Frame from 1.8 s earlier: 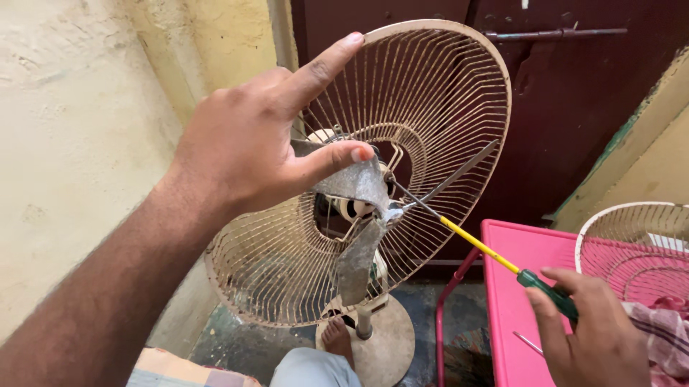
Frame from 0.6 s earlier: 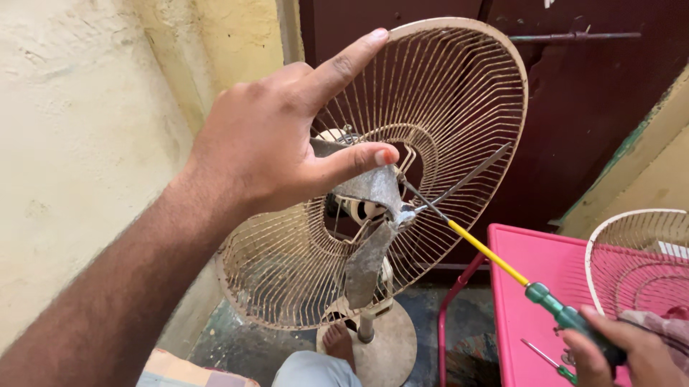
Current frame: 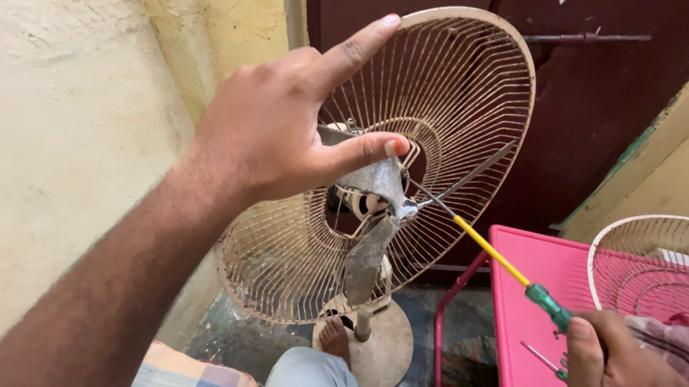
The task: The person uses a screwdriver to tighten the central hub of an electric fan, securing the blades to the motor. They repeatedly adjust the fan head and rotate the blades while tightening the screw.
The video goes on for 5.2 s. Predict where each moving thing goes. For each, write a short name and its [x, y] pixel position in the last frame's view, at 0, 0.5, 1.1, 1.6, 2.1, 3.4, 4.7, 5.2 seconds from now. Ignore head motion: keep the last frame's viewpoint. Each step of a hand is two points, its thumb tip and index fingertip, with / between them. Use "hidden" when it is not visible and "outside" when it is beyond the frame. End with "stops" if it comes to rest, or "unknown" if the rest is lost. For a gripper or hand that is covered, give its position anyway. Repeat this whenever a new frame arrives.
long screwdriver with yellow shaft and green handle: [515, 273] [524, 268] [523, 266] [521, 264] [522, 264] [516, 247] [497, 241] [489, 248]
left hand: [400, 160]/[387, 18] [408, 161]/[395, 14] [409, 160]/[395, 18] [409, 155]/[393, 13] [411, 152]/[396, 14] [337, 76]/outside [330, 97]/[344, 4] [332, 96]/outside
right hand: [574, 326]/[587, 322] [587, 320]/[609, 317] [576, 325]/[604, 310] [575, 314]/[595, 308] [589, 314]/[603, 306] [567, 286]/[580, 282] [544, 298]/[563, 285] [540, 296]/[561, 282]

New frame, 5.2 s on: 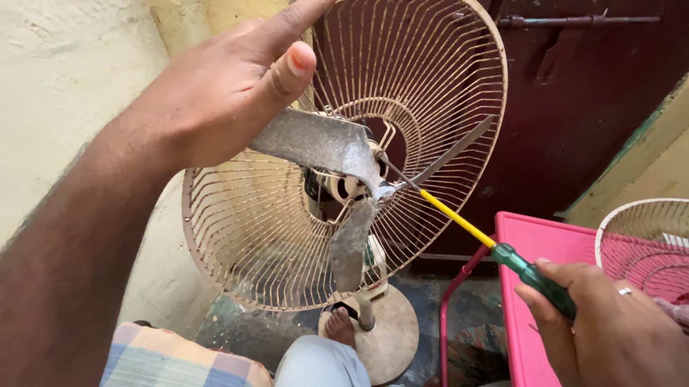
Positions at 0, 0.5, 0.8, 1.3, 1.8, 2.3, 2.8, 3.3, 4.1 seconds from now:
long screwdriver with yellow shaft and green handle: [480, 236] [487, 226] [483, 231] [475, 239] [485, 230] [484, 235] [476, 238] [481, 225] [461, 231]
left hand: [304, 73]/outside [307, 79]/outside [314, 75]/outside [316, 87]/outside [319, 81]/outside [324, 80]/outside [327, 83]/outside [322, 84]/outside [329, 84]/outside
right hand: [530, 283]/[552, 270] [545, 274]/[559, 265] [533, 288]/[558, 272] [524, 298]/[542, 272] [536, 286]/[559, 270] [528, 275]/[537, 263] [511, 281]/[535, 266] [512, 252]/[522, 247] [483, 258]/[480, 270]

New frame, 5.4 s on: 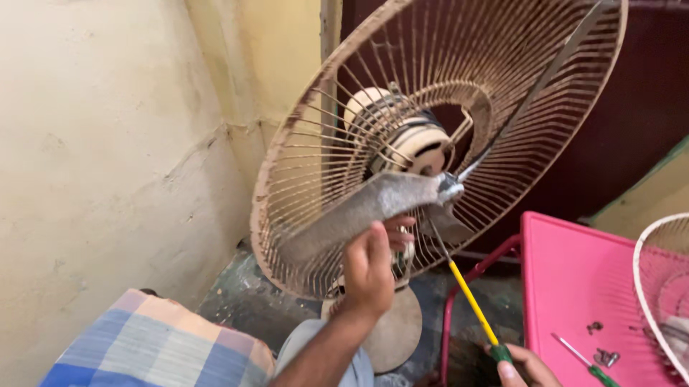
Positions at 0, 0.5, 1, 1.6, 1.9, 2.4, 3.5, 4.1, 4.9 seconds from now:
beige pedestal fan with metal blades: [424, 159] [438, 162] [431, 157] [431, 157] [431, 157] [431, 157] [426, 154] [428, 156] [431, 156]
left hand: [380, 227]/[407, 222] [399, 234]/[410, 219] [424, 247]/[425, 230] [438, 246]/[445, 244] [438, 246]/[446, 245] [438, 246]/[447, 243] [433, 236]/[445, 235] stops
right hand: [495, 351]/[492, 339] [499, 355]/[503, 339] [500, 354]/[506, 338] [499, 356]/[507, 338] [499, 357]/[509, 338] [507, 372]/[514, 344] [502, 377]/[510, 353] [505, 375]/[514, 348] [510, 384]/[522, 368]

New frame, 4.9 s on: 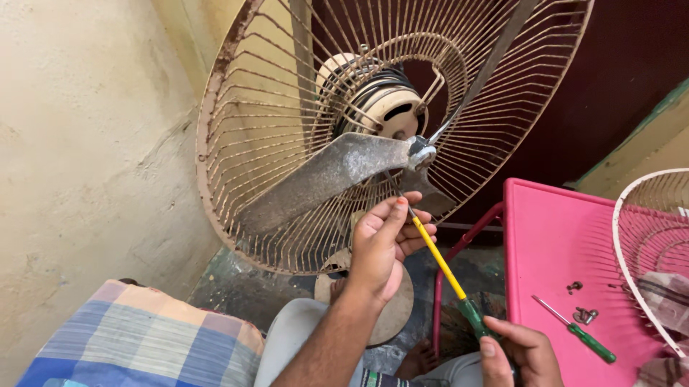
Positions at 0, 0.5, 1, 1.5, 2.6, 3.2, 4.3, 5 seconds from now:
beige pedestal fan with metal blades: [394, 120] [396, 122] [395, 121] [396, 121] [388, 120] [378, 118] [388, 121] [393, 121]
left hand: [398, 202]/[416, 199] [401, 198]/[414, 203] [402, 198]/[413, 205] [404, 196]/[415, 199] [399, 192]/[412, 196] [387, 190]/[400, 191] stops
right hand: [485, 344]/[496, 328] [484, 339]/[486, 321] [480, 337]/[481, 321] [482, 333]/[484, 317] [507, 335]/[513, 320] [492, 321]/[495, 298] [474, 332]/[491, 318] [484, 338]/[498, 319]

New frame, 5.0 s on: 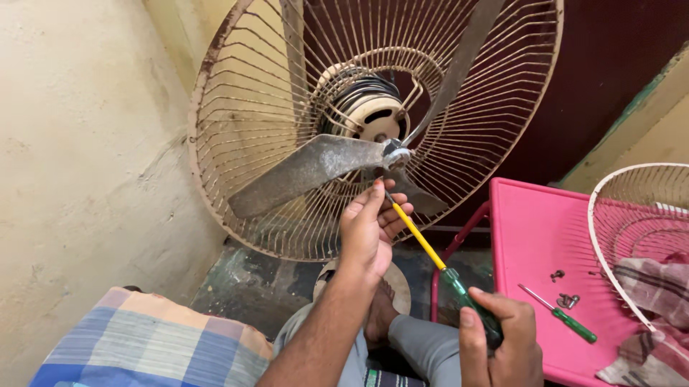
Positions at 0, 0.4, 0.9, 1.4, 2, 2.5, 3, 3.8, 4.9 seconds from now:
long screwdriver with yellow shaft and green handle: [436, 259] [423, 268] [421, 268] [424, 265] [432, 261] [424, 262] [429, 263] [430, 255] [436, 249]
left hand: [377, 185]/[388, 184] [376, 185]/[390, 184] [376, 183]/[390, 181] [372, 181]/[387, 178] [371, 181]/[384, 178] [371, 179]/[383, 177] [370, 175]/[383, 174] [374, 174]/[384, 176] [395, 181]/[393, 211]
right hand: [467, 313]/[479, 295] [443, 325]/[459, 302] [444, 318]/[455, 297] [440, 312]/[458, 292] [452, 312]/[474, 297] [444, 320]/[458, 298] [454, 320]/[466, 293] [450, 305]/[468, 285] [458, 301]/[479, 276]

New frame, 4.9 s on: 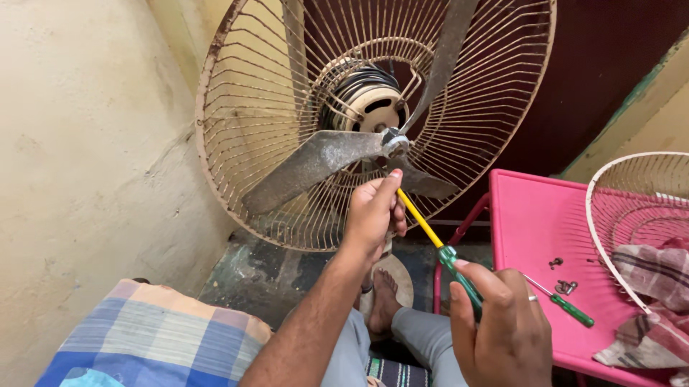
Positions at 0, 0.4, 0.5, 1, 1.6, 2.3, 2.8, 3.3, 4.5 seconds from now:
right hand: [455, 287]/[475, 261] [458, 280]/[477, 251] [449, 285]/[463, 261] [449, 288]/[466, 262] [456, 286]/[477, 255] [450, 290]/[464, 255] [454, 289]/[468, 260] [446, 296]/[459, 262] [463, 279]/[480, 248]

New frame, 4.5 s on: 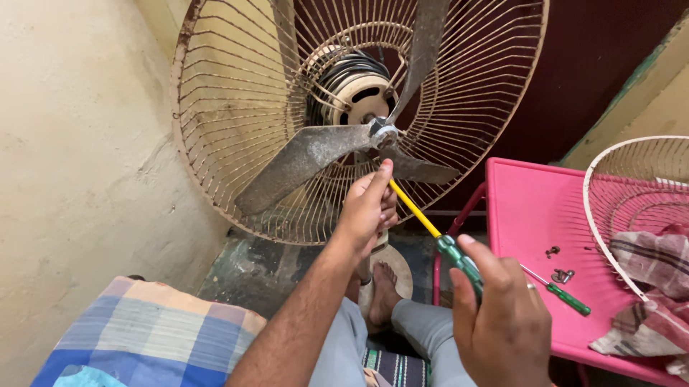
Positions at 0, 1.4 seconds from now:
long screwdriver with yellow shaft and green handle: [431, 228] [422, 248]
left hand: [384, 164]/[383, 194] [393, 175]/[391, 201]
right hand: [455, 272]/[472, 240] [439, 299]/[456, 255]

